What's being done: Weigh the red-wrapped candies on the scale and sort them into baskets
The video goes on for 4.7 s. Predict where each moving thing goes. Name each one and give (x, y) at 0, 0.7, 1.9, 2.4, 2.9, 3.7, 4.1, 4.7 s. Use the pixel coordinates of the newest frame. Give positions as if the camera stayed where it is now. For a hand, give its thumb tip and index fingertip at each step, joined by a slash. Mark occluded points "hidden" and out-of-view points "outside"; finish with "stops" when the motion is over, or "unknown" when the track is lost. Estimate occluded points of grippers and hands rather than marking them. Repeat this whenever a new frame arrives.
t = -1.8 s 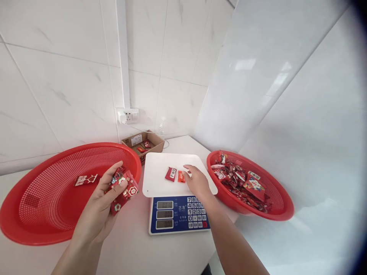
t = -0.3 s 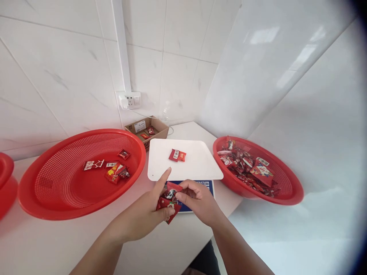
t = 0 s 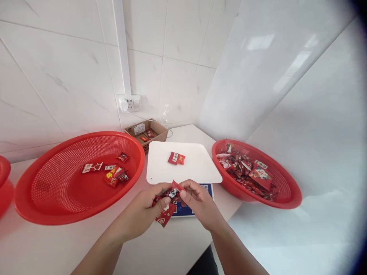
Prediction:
dark red candy: (174, 192) (192, 163) (191, 158) stops
red packet with flower pattern: (165, 213) (144, 191) (162, 190) (169, 187) (174, 173) (169, 161) (176, 162) (169, 164)
left hand: (172, 196)/(180, 187) (148, 176)/(144, 161) (168, 192)/(160, 168) (161, 184)/(159, 167) (151, 178)/(151, 166) (154, 182)/(155, 171) stops
right hand: (178, 191)/(177, 195) (193, 162)/(190, 154) (171, 189)/(173, 196) (178, 182)/(177, 181) (182, 171)/(177, 168) (167, 162)/(166, 156) (184, 159)/(181, 155) (172, 170)/(167, 161)

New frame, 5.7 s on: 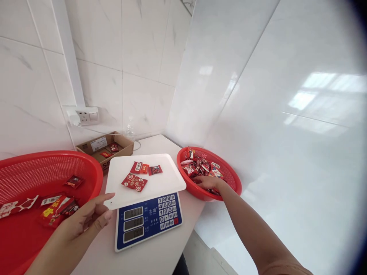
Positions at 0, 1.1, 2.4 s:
left hand: (110, 213)/(110, 195) (110, 211)/(113, 197) (102, 208)/(106, 194)
right hand: (196, 188)/(190, 183) (202, 170)/(197, 165) unknown

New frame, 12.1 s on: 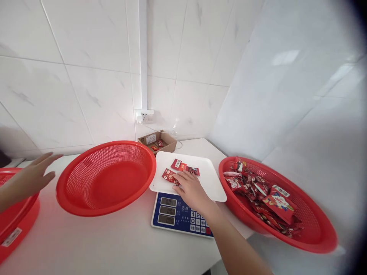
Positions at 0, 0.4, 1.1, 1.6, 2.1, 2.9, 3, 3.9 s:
red packet with flower pattern: (170, 176) (173, 176) (148, 184) (132, 182) stops
red packet with white dots: hidden hidden (190, 182) (190, 181) (187, 180) (118, 199) stops
red plastic mesh basket: (107, 178) (107, 178) (107, 178) (104, 179) (99, 186) (97, 188) stops
left hand: (64, 161)/(66, 153) (132, 205)/(136, 190) (144, 188)/(148, 183) (139, 197)/(144, 187) (127, 209)/(137, 201) (127, 210)/(135, 205) (127, 210)/(135, 205) (126, 211)/(138, 198)
right hand: (175, 186)/(173, 176) (181, 178)/(176, 175) (173, 197)/(167, 196) (191, 185)/(187, 177) (188, 182)/(182, 178) (188, 170)/(185, 161) (195, 172)/(190, 165) unknown

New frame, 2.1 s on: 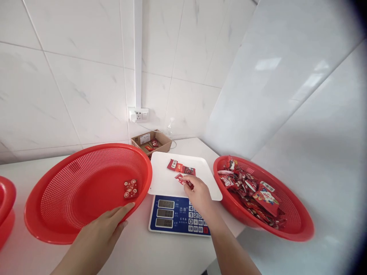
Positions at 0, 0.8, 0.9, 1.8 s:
red packet with white dots: (185, 181) (113, 207) stops
right hand: (186, 183)/(179, 179) (185, 171)/(181, 162) (192, 173)/(186, 165) unknown

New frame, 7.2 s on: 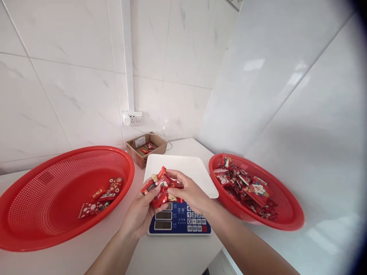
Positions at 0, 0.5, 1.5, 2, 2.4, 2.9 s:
bunch of red-wrapped candies: (162, 189) (147, 187) (157, 198) (156, 197) (146, 187) (153, 193)
small orange-red candy: hidden (178, 187) hidden hidden (174, 173) (174, 173)
small orange-red candy: (162, 172) (144, 169) (160, 178) (169, 175) (189, 176) (187, 176)
left hand: (160, 186)/(161, 181) (142, 181)/(141, 178) (158, 190)/(157, 184) (153, 187)/(153, 179) (140, 182)/(139, 176) (147, 186)/(145, 181)
right hand: (166, 190)/(164, 172) (172, 178)/(170, 171) (170, 170)/(166, 167) (173, 172)/(173, 173) (192, 171)/(190, 172) (166, 196)/(163, 193)

